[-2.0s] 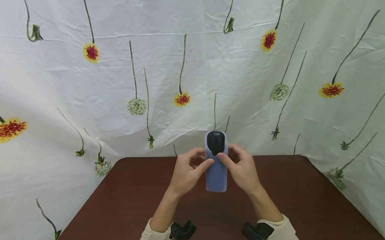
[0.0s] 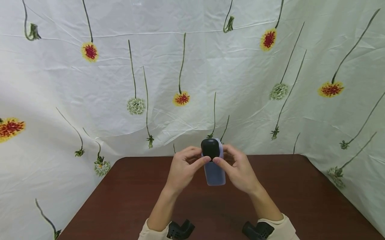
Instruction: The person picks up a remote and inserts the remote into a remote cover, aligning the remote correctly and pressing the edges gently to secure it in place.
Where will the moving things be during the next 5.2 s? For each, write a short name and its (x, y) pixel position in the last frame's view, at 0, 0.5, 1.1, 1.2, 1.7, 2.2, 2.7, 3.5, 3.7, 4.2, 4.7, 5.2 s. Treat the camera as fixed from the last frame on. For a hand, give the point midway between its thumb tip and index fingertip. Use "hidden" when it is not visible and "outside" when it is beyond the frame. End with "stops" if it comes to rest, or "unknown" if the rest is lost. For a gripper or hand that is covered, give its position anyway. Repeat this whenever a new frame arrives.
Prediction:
left hand: (202, 156) (202, 157) (195, 154) (193, 154) (191, 150) (189, 148) (194, 149) (203, 155) (202, 155) (203, 156) (205, 155) (205, 153)
right hand: (205, 154) (206, 154) (204, 155) (203, 156) (201, 158) (199, 161) (203, 156) (205, 152) (207, 152) (210, 152) (213, 150) (218, 148)

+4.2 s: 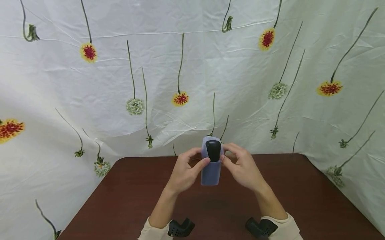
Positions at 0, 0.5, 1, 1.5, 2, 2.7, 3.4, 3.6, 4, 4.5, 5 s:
right hand: (209, 152) (212, 150) (217, 148) (213, 150) (209, 154) (211, 157) (214, 149) (213, 150) (214, 151) (213, 151) (211, 154)

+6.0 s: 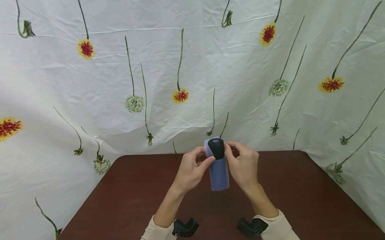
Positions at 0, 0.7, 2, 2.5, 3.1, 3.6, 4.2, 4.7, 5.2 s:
black remote control: (218, 157) (214, 154) (209, 153) (212, 153) (213, 155) (214, 156) (212, 155) (210, 152) (212, 150)
translucent blue remote cover: (218, 165) (213, 162) (209, 160) (212, 149) (213, 148) (215, 149) (212, 147) stops
left hand: (207, 155) (204, 152) (198, 154) (198, 154) (195, 153) (197, 156) (193, 154) (192, 150) (194, 148)
right hand: (218, 144) (216, 144) (204, 154) (206, 156) (208, 154) (207, 154) (205, 154) (205, 153) (206, 150)

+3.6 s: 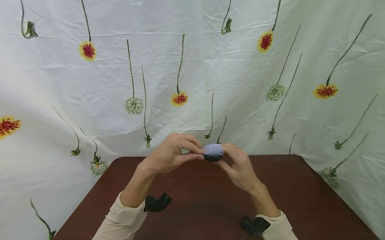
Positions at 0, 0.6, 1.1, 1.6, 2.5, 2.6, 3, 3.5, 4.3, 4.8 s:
translucent blue remote cover: (214, 151) (211, 149) (209, 148) (211, 146) (212, 147) (211, 148) (210, 149) (209, 148) (209, 157) (208, 157)
left hand: (196, 158) (193, 155) (192, 151) (193, 149) (198, 150) (198, 152) (200, 154) (199, 156) (200, 159) (199, 160)
right hand: (206, 155) (204, 156) (204, 154) (205, 151) (205, 151) (204, 152) (205, 153) (211, 152) (212, 160) (210, 161)

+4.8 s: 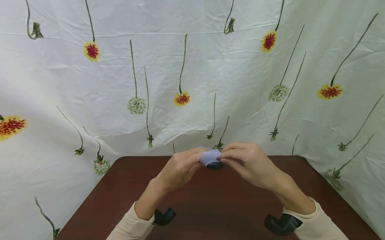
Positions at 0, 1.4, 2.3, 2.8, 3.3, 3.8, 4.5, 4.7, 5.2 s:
black remote control: (214, 164) (213, 154) (210, 149) (207, 154) stops
translucent blue remote cover: (211, 157) (210, 149) (207, 144) (207, 150) (207, 155) (208, 154) (211, 153) stops
left hand: (201, 160) (196, 155) (196, 153) (198, 156) (197, 157) (188, 144) (197, 151) stops
right hand: (212, 161) (215, 151) (210, 150) (205, 157) (201, 160) (201, 160) (202, 160) (203, 159) (204, 157)

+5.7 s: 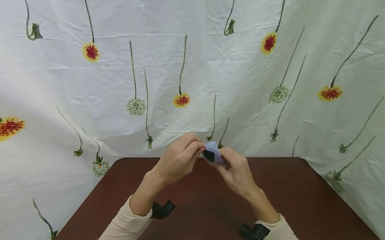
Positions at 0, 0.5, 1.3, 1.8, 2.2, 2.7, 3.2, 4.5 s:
translucent blue remote cover: (214, 153) (211, 159) (212, 159) (212, 161) (211, 166) (211, 163) (210, 163) (213, 162)
left hand: (198, 148) (196, 150) (195, 147) (200, 153) (200, 153) (198, 151) (199, 155) (202, 155)
right hand: (204, 160) (202, 163) (203, 161) (203, 164) (204, 168) (205, 161) (206, 162) (208, 159)

